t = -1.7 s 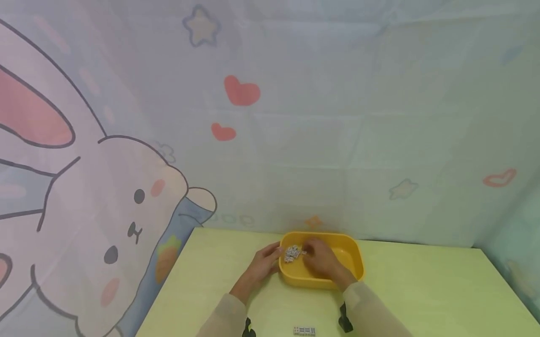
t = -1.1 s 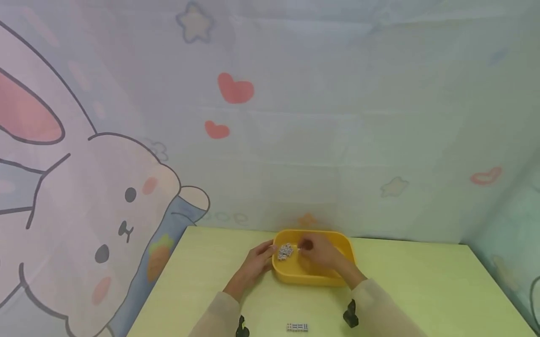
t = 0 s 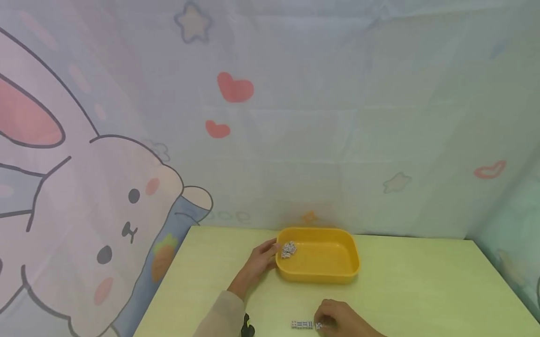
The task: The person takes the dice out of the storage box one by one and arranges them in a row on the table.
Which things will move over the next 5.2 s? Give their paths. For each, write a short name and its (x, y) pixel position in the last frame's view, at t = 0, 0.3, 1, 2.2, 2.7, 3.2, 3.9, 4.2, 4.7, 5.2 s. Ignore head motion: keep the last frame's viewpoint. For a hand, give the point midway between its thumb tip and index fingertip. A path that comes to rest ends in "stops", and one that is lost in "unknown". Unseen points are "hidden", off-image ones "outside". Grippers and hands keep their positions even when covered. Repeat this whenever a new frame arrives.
small white die: hidden hidden hidden hidden hidden hidden hidden (296, 253) (298, 255) (310, 270)
right hand: (311, 316) (309, 316) (306, 318) (304, 309) (297, 250) (290, 243) (291, 247) (291, 249) (295, 250) (304, 265)

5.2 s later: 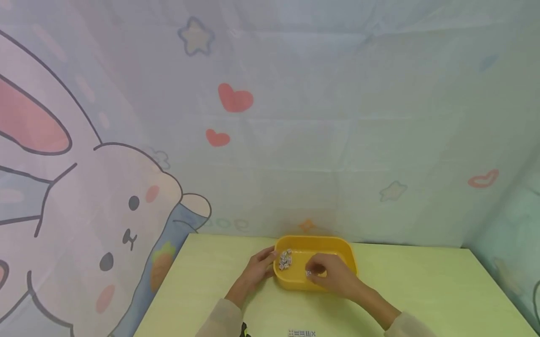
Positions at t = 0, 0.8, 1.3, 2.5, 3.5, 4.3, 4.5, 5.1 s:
small white die: (309, 273) (325, 330) (322, 325) (320, 331) stops
right hand: (303, 268) (316, 319) (314, 319) (310, 323) (309, 322) (301, 264) (297, 253) (287, 255)

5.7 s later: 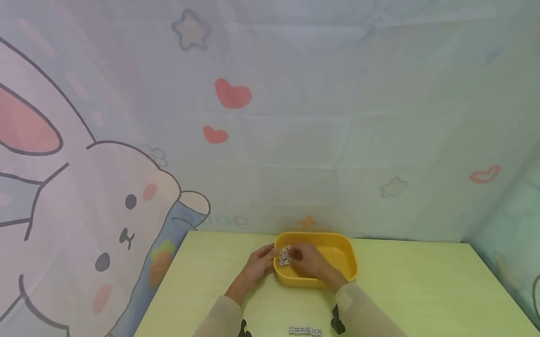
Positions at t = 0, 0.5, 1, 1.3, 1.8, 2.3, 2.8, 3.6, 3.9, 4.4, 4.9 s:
small white die: hidden hidden (292, 262) (293, 261) (305, 269) (320, 306) (330, 327) (326, 333) stops
right hand: (288, 253) (287, 256) (288, 255) (290, 255) (301, 265) (312, 299) (323, 318) (318, 325) (316, 324) stops

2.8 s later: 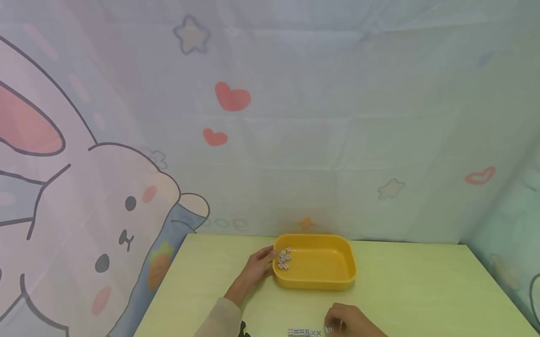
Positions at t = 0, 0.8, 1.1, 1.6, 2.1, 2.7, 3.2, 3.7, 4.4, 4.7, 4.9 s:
right hand: (322, 319) (316, 327) (314, 326) (314, 325) (311, 324) (309, 328) (301, 284) (291, 250) (287, 250) stops

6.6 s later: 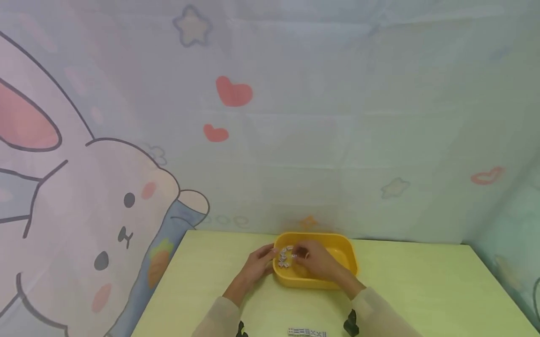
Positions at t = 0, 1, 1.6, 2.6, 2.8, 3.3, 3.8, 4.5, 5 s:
small white die: (294, 256) (329, 314) (334, 333) (331, 329) stops
right hand: (290, 251) (322, 307) (328, 323) (323, 321) (321, 321) (320, 320) (312, 326) (303, 294) (291, 248)

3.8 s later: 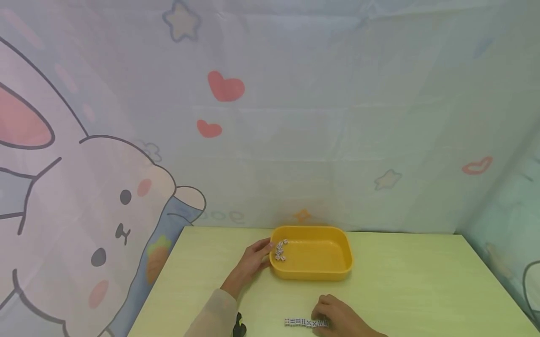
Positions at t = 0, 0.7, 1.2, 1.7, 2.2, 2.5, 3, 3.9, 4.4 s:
right hand: (308, 317) (299, 287) (288, 242) (283, 235) (282, 237) (284, 240) (286, 242) (285, 239) (288, 237)

